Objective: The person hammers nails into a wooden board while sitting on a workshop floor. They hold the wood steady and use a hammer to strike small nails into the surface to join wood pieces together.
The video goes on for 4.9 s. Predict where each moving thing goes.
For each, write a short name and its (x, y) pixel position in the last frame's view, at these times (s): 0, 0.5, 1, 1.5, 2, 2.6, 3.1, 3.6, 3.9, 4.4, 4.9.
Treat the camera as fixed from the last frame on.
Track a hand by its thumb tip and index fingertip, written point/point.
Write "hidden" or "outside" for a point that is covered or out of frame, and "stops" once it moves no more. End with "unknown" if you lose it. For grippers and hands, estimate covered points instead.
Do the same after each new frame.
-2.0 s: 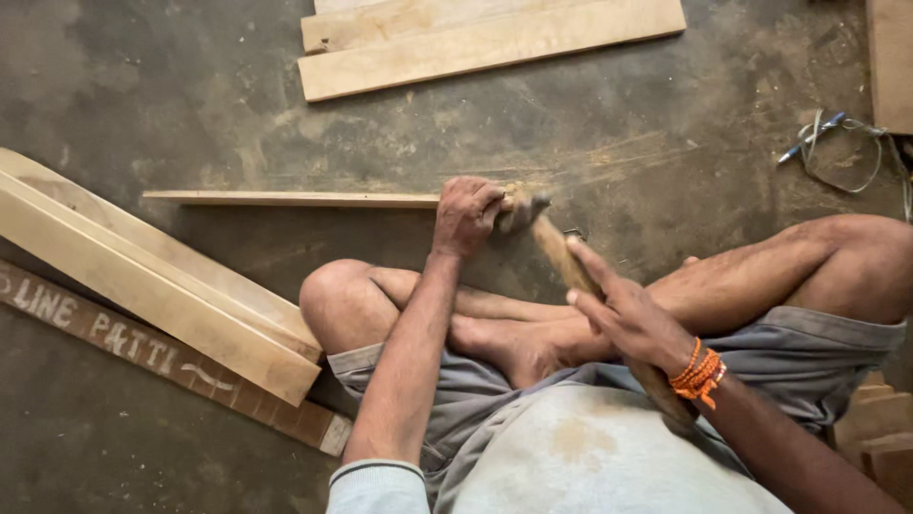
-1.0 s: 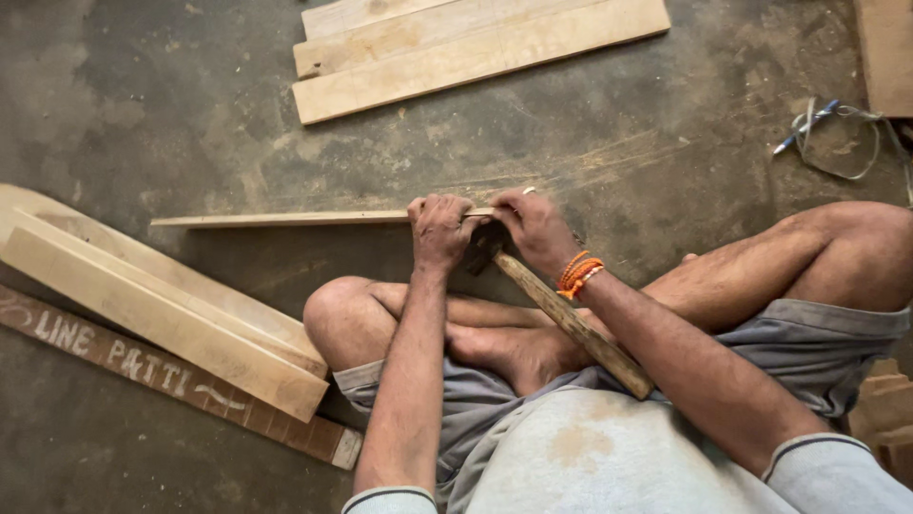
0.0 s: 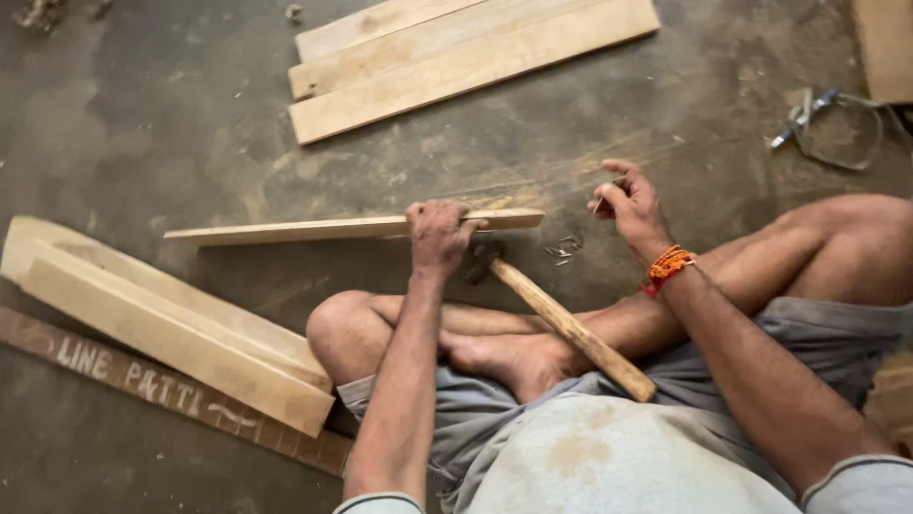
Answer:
long light wooden plank: (357, 228) (411, 223) (400, 223) (384, 231) (387, 225) (370, 206) (391, 208) (407, 207) (403, 208) (399, 214) (396, 215)
left hand: (485, 218)/(469, 210) (518, 226)/(501, 173) (455, 216)/(458, 208) (455, 225)/(450, 203) (451, 214)/(429, 193) (570, 215)/(570, 200) (630, 271)/(636, 255) (597, 306)/(600, 291) (601, 309)/(604, 297) (569, 302)/(568, 290) (513, 221)/(508, 213)
right hand: (604, 182)/(603, 165) (567, 216)/(562, 221) (574, 215)/(576, 210) (587, 225)/(594, 217) (573, 244)/(571, 233) (576, 232)/(580, 226) (578, 214)/(585, 203) (589, 216)/(594, 206) (576, 215)/(582, 204) (590, 204)/(593, 192) (592, 198)/(587, 194)

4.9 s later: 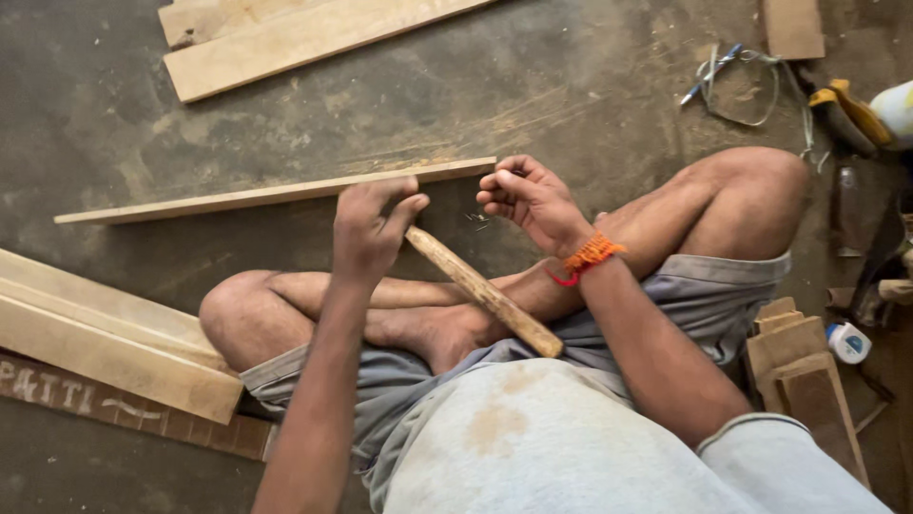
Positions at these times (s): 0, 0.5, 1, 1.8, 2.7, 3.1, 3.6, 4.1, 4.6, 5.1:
long light wooden plank: (282, 193) (265, 196) (255, 199) (241, 204) (244, 205) (245, 204) (246, 203) (240, 205) (237, 207) (244, 204)
small metal nail: hidden hidden (472, 206) (439, 153) (434, 156) (433, 155) (434, 156) (429, 157) (428, 156) hidden
left hand: (421, 199)/(415, 190) (429, 174)/(422, 164) (423, 169)/(407, 161) (433, 168)/(415, 158) (434, 168)/(418, 160) (435, 167)/(419, 156) (436, 166)/(420, 157) (435, 163)/(420, 152) (427, 158)/(424, 154) (428, 160)/(421, 159)
right hand: (505, 172)/(500, 168) (514, 203)/(504, 176) (496, 212)/(488, 198) (444, 150)/(447, 145) (438, 153)/(441, 150) (438, 150)/(441, 148) (439, 150)/(442, 148) (436, 152)/(438, 148) (437, 152)/(437, 147) (450, 269)/(455, 240)

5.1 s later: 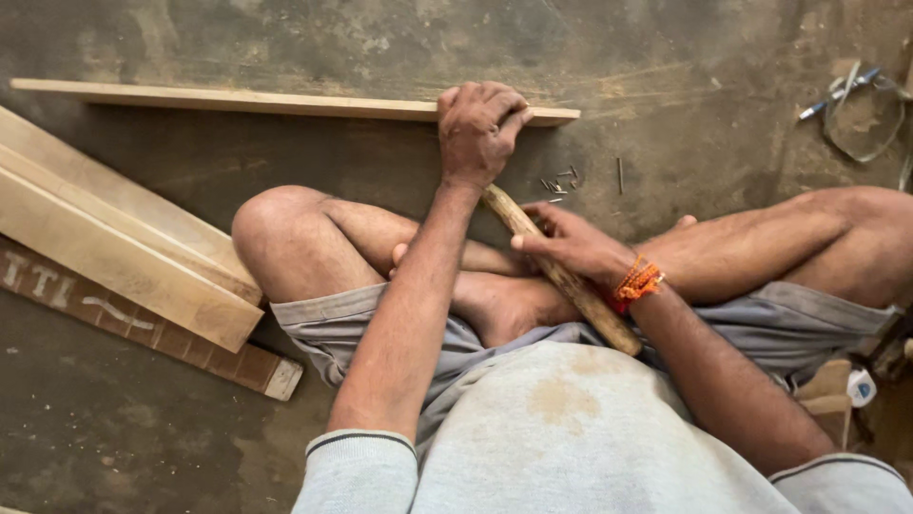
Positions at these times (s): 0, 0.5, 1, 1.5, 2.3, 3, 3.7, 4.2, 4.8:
wooden-handled hammer: (545, 254) (616, 247) (608, 196) (597, 205) (600, 194) (600, 204) (605, 188) (590, 206) (608, 234)
left hand: (530, 112)/(522, 109) (528, 116)/(522, 113) (527, 117)/(520, 113) (527, 121)/(522, 111) (519, 119)/(519, 108) (513, 126)/(511, 114) (506, 126)/(498, 111) (494, 119)/(501, 108) (500, 121)/(500, 107)
right hand: (514, 239)/(517, 208) (594, 270)/(613, 196) (585, 211)/(624, 134) (578, 208)/(605, 135) (575, 210)/(607, 138) (580, 211)/(611, 139) (587, 199)/(627, 122) (572, 197)/(595, 121) (582, 216)/(608, 148)

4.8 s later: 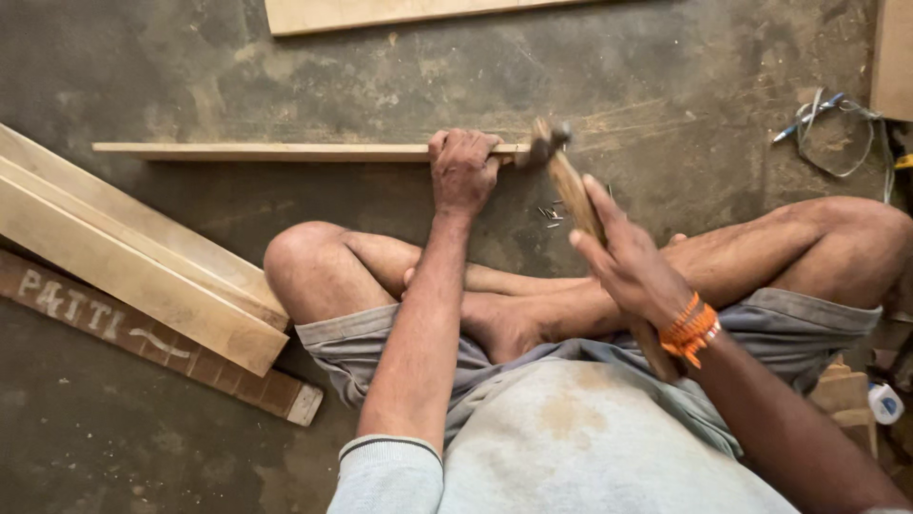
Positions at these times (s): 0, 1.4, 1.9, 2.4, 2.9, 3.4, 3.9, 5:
wooden-handled hammer: (599, 246) (559, 290) stops
long light wooden plank: (328, 151) (445, 170) (492, 158) (479, 150) (466, 150) stops
left hand: (497, 154)/(496, 142) (432, 171)/(429, 163) (470, 169)/(465, 146) (469, 157)/(460, 141) (468, 151)/(459, 140) (467, 150)/(459, 141) (470, 151)/(460, 140) (510, 146)/(504, 144)
right hand: (573, 231)/(588, 167) (580, 212)/(578, 205) (589, 191)/(591, 183) (526, 139)/(529, 130) (519, 137)/(521, 131) (517, 136)/(521, 129) (518, 136)/(522, 131) (523, 213)/(538, 194)

